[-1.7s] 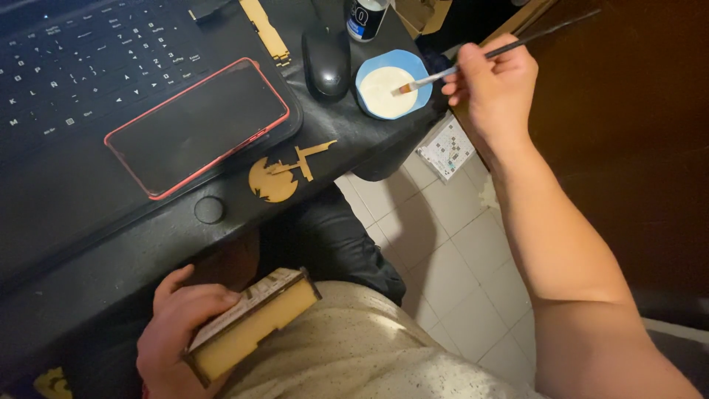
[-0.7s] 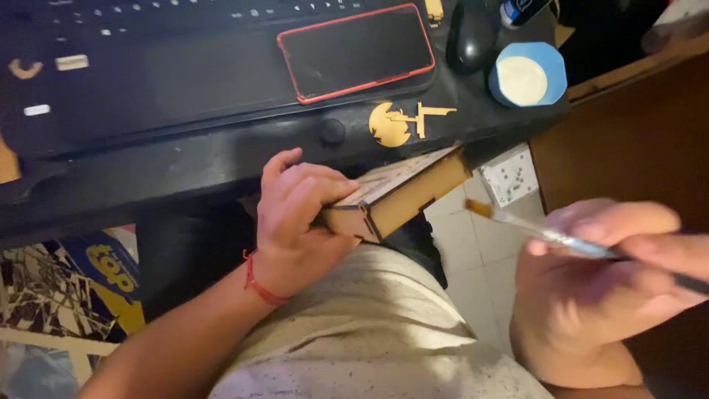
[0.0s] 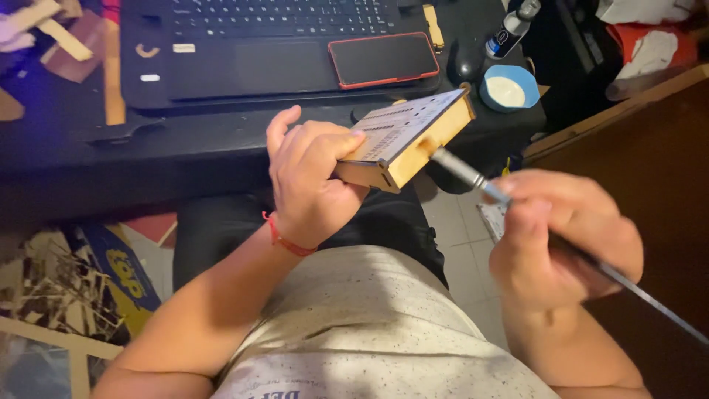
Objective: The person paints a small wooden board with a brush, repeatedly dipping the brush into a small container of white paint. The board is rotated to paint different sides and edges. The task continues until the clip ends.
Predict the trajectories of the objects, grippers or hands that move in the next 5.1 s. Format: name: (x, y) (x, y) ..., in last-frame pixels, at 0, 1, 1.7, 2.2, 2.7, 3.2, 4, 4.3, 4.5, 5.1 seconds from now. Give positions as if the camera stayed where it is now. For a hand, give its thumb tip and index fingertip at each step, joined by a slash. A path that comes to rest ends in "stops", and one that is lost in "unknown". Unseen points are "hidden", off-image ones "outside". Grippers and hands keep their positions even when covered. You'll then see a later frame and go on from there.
small engraved wooden box: (405, 139) (370, 138) (371, 148) (371, 147) (370, 144) (367, 143) (371, 155) (369, 153) (368, 156) (357, 164)
black-handled paintbrush: (565, 244) (554, 267) (589, 272) (536, 336) (581, 203) (580, 233) (544, 262) (574, 262) (569, 265) (570, 303)
left hand: (368, 152)/(357, 144) (347, 157)/(332, 143) (357, 166)/(332, 149) (357, 167)/(333, 149) (358, 173)/(329, 152) (349, 166)/(325, 152) (350, 172)/(329, 152) (350, 164)/(330, 148) (349, 168)/(328, 153) (358, 185)/(334, 159)
right hand: (525, 206)/(511, 210) (488, 192)/(478, 203) (546, 195)/(533, 221) (455, 272)/(474, 282) (498, 182)/(529, 186) (512, 170)/(526, 189) (482, 254)/(465, 254) (518, 222)/(483, 232) (504, 231)/(479, 233) (502, 237)/(526, 243)

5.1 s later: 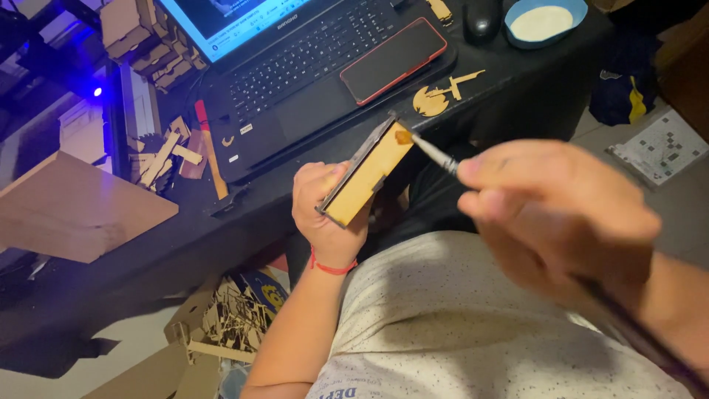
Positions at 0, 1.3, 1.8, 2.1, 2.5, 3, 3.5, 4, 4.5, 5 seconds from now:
small engraved wooden box: (363, 172) (370, 171) (373, 168) (370, 164) (369, 170) (366, 168) (349, 204) (353, 211) (393, 185) (404, 169)
black-handled paintbrush: (548, 249) (543, 262) (525, 213) (551, 213) (580, 212) (550, 276) outside outside (644, 15) (528, 211)
left hand: (371, 189)/(342, 175) (368, 189)/(340, 177) (361, 181)/(340, 176) (367, 181)/(340, 174) (371, 183)/(345, 170) (378, 176)/(347, 165) (366, 210)/(339, 206) (361, 217)/(333, 212) (394, 202)/(369, 187) (376, 183)/(373, 184)
right hand: (469, 202)/(478, 203) (460, 223)/(461, 217) (439, 218)/(469, 222) (473, 200)/(478, 214) (515, 189)/(527, 184) (479, 241)/(477, 230) outside outside outside/(632, 10) (490, 194)/(502, 191)

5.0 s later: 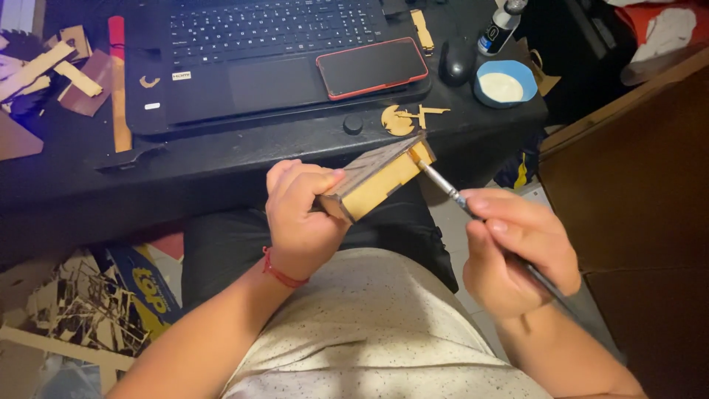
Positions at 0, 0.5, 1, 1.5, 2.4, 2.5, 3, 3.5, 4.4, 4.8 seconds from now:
small engraved wooden box: (377, 177) (373, 179) (376, 178) (367, 175) (353, 183) (351, 185) (348, 186) (341, 190) (343, 185) (343, 174)
black-handled paintbrush: (510, 250) (463, 317) (509, 276) (508, 272) (527, 276) (508, 290) (505, 292) (497, 309) (483, 308) (530, 257)
left hand: (342, 184)/(341, 184) (360, 194)/(336, 181) (350, 186)/(333, 184) (352, 188)/(329, 180) (346, 196)/(321, 179) (344, 195)/(320, 180) (342, 197)/(319, 179) (339, 196)/(319, 182) (338, 190)/(320, 179) (345, 190)/(320, 175)
right hand: (475, 226)/(491, 226) (416, 291)/(429, 288) (458, 240)/(475, 240) (461, 230)/(463, 249) (473, 221)/(486, 230) (456, 235)/(456, 236) (448, 241)/(469, 235) (449, 267)/(466, 267) (420, 287)/(399, 281) (478, 218)/(495, 220)

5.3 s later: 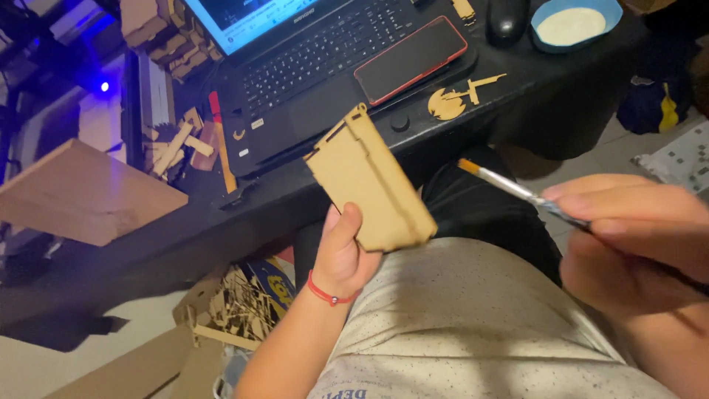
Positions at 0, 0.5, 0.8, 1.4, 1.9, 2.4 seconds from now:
small engraved wooden box: (370, 183) (382, 238) (345, 226) (248, 239) (273, 229) (369, 188)
black-handled paintbrush: (620, 242) (600, 267) (588, 263) (626, 229) (647, 211) outside
left hand: (351, 206)/(369, 169) (347, 217)/(393, 241) (346, 234)/(370, 232) (276, 230)/(293, 256) (307, 218)/(326, 228) (358, 208)/(374, 178)
right hand: (578, 241)/(597, 227) (559, 254)/(566, 251) (567, 267)/(569, 250) unknown

